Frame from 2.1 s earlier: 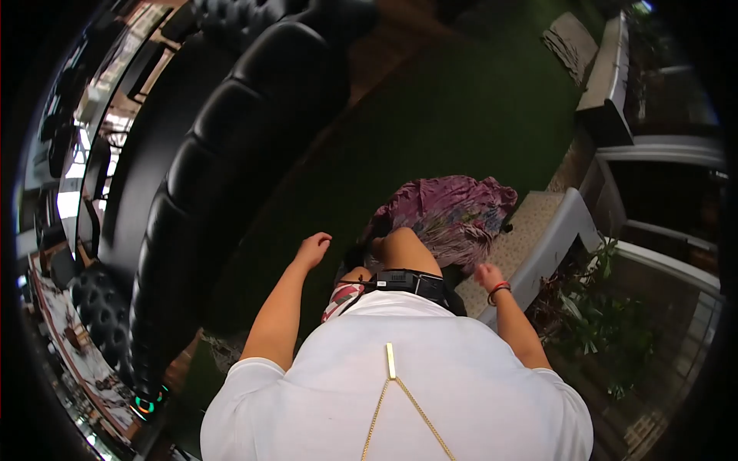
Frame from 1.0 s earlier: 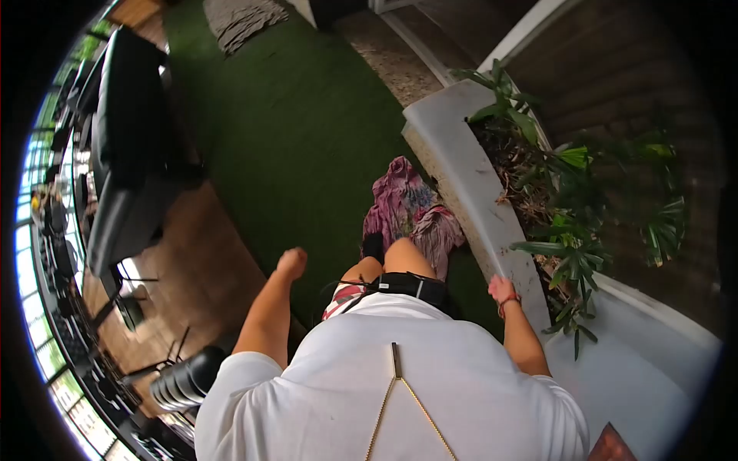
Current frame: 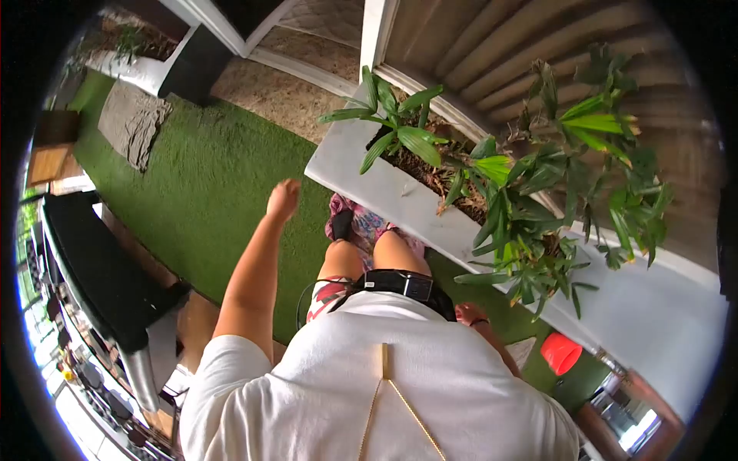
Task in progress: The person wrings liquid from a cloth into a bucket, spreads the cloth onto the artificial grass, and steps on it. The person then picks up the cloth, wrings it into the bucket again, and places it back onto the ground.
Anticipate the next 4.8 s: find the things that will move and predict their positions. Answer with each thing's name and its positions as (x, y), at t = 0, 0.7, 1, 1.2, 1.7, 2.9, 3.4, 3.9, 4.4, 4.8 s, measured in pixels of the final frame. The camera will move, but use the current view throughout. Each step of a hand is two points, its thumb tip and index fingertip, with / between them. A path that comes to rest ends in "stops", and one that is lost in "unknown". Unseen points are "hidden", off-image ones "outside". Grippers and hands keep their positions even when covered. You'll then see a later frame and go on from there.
left hand: (297, 191)/(298, 190) (346, 337)/(347, 336) (381, 352)/(379, 350) (395, 378)/(394, 376) (393, 388)/(393, 385) (389, 415)/(390, 412) (386, 402)/(387, 398) (363, 386)/(362, 383) (378, 371)/(377, 368) (387, 384)/(386, 380)
right hand: (455, 311)/(457, 309) (496, 307)/(497, 308) (495, 303)/(499, 309) (485, 301)/(489, 304) (489, 329)/(491, 332) (484, 350)/(486, 352) (472, 335)/(474, 336) (481, 319)/(481, 321) (448, 285)/(451, 286) (387, 279)/(394, 274)

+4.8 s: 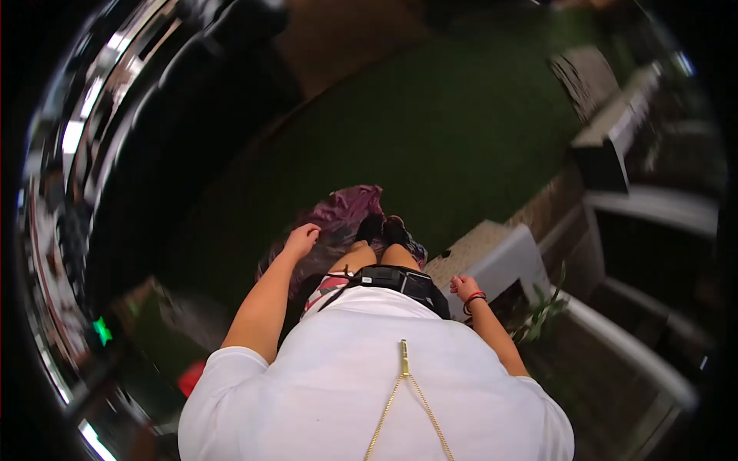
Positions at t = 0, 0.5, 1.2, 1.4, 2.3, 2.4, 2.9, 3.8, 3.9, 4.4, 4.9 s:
left hand: (316, 234)/(317, 232) (302, 342)/(304, 342) (272, 349)/(275, 347) (276, 357)/(281, 355) (234, 366)/(238, 364) (233, 362)/(237, 361) (179, 325)/(181, 322) (220, 230)/(227, 228) (238, 232)/(244, 229) (286, 228)/(290, 226) (297, 287)/(299, 283)
right hand: (454, 278)/(453, 285) (402, 202)/(410, 207) (254, 202)/(261, 198) (232, 219)/(238, 217) (197, 263)/(205, 262) (207, 264)/(216, 264) (281, 290)/(284, 296) (332, 360)/(328, 362) (346, 359)/(343, 361) (389, 333)/(381, 339) (450, 292)/(445, 302)

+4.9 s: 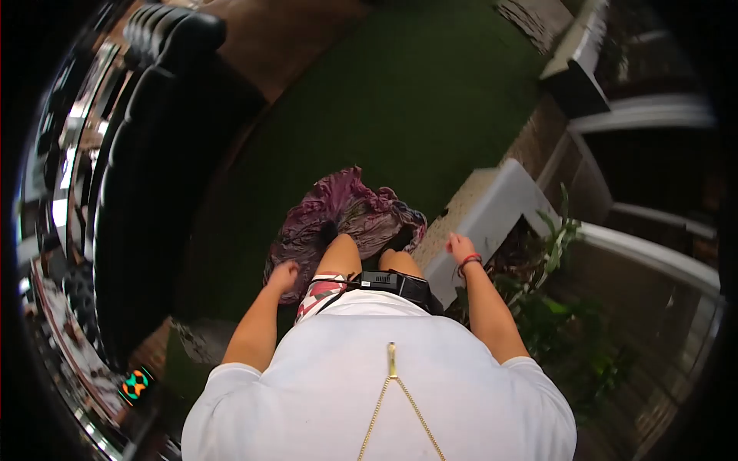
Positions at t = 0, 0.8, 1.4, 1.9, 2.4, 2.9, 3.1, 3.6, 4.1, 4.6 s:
left hand: (295, 270)/(296, 267) (257, 305)/(257, 301) (317, 347)/(318, 343) (315, 358)/(320, 355) (290, 378)/(291, 377) (276, 380)/(281, 381) (255, 393)/(253, 390) (222, 363)/(219, 360) (272, 300)/(262, 303) (269, 292)/(273, 293)
right hand: (450, 235)/(448, 248) (341, 174)/(353, 181) (252, 231)/(261, 226) (223, 245)/(226, 239) (211, 286)/(211, 279) (200, 305)/(201, 300) (216, 292)/(217, 286) (277, 339)/(285, 337) (312, 343)/(313, 348) (290, 350)/(295, 350)

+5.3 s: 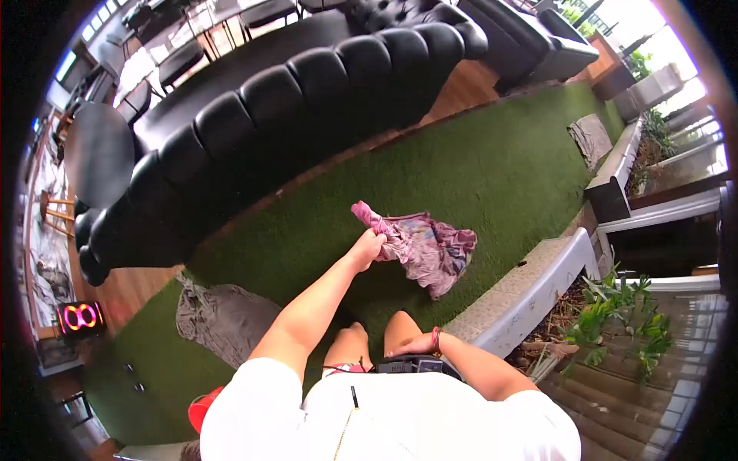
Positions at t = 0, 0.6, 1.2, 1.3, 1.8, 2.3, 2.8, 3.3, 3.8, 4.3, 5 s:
pink floral cloth: (422, 245) (368, 266) (203, 158) (108, 376) (164, 384) (171, 390) (173, 326) (206, 304) (237, 390) (232, 294) (262, 301)
left hand: (385, 238)/(392, 234) (321, 226)/(330, 220) unknown
right hand: (392, 355)/(393, 362) (414, 324)/(404, 321) (294, 269)/(286, 235) (252, 273)/(240, 241) (97, 355)/(90, 357) outside/(131, 449) (214, 289)/(199, 318) (131, 312)/(124, 273) (197, 456)/(194, 414) (253, 274)/(234, 303) (196, 295)/(186, 320)

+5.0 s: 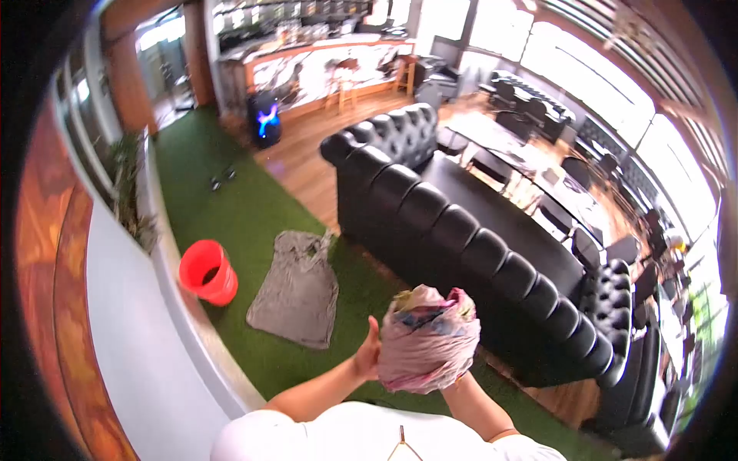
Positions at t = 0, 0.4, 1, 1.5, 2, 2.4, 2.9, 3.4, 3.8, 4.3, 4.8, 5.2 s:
pink floral cloth: (428, 339) (344, 318) (199, 190) (205, 166) (157, 170) (136, 175) (143, 193) (172, 230) (158, 227) (149, 217) (147, 191) (155, 201)
left hand: (372, 318)/(416, 324) (299, 302)/(313, 294) (156, 209)/(163, 190) (184, 158)/(180, 152) (153, 197)/(168, 183) (120, 218)/(125, 202) (151, 167)/(150, 172) (189, 209)/(188, 213) (171, 223)/(162, 236) (143, 237)/(149, 230) (137, 198)/(133, 202) (155, 178)/(151, 177)
right hand: (455, 308)/(432, 301) (357, 301)/(351, 300) (255, 181)/(227, 191) (214, 144)/(209, 155) (158, 154)/(148, 155) (143, 144)/(137, 153) (140, 203)/(143, 203) (153, 233)/(159, 231) (145, 220)/(148, 220) (158, 195)/(153, 197) (146, 170)/(147, 175) (152, 215)/(155, 211)

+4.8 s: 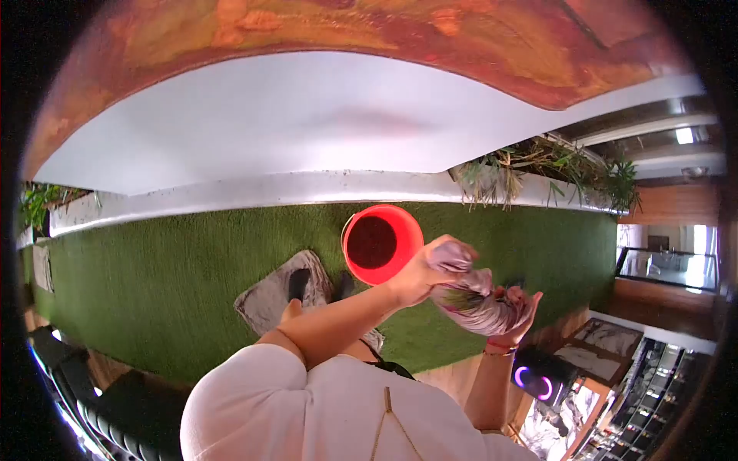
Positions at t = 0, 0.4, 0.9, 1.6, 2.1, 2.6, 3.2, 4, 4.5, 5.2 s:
pink floral cloth: (475, 297) (457, 288) (424, 274) (407, 268) (415, 272) (402, 276) (508, 328) (418, 285) (410, 286) (393, 275)
left hand: (457, 281)/(465, 256) (483, 336)/(494, 326) (454, 312)/(459, 308) (433, 295)/(441, 290) (407, 295)/(401, 290) (388, 227)/(412, 239) (503, 350)/(516, 339) (453, 316)/(462, 314) (433, 279)/(447, 278) (289, 290)/(271, 271)
right hand: (538, 295)/(520, 299) (454, 250)/(452, 264) (408, 240)/(411, 250) (399, 235)/(405, 241) (429, 238)/(429, 241) (374, 372)/(392, 361) (532, 289)/(523, 302) (398, 250)/(403, 263) (389, 251)/(396, 257) (414, 246)/(420, 253)

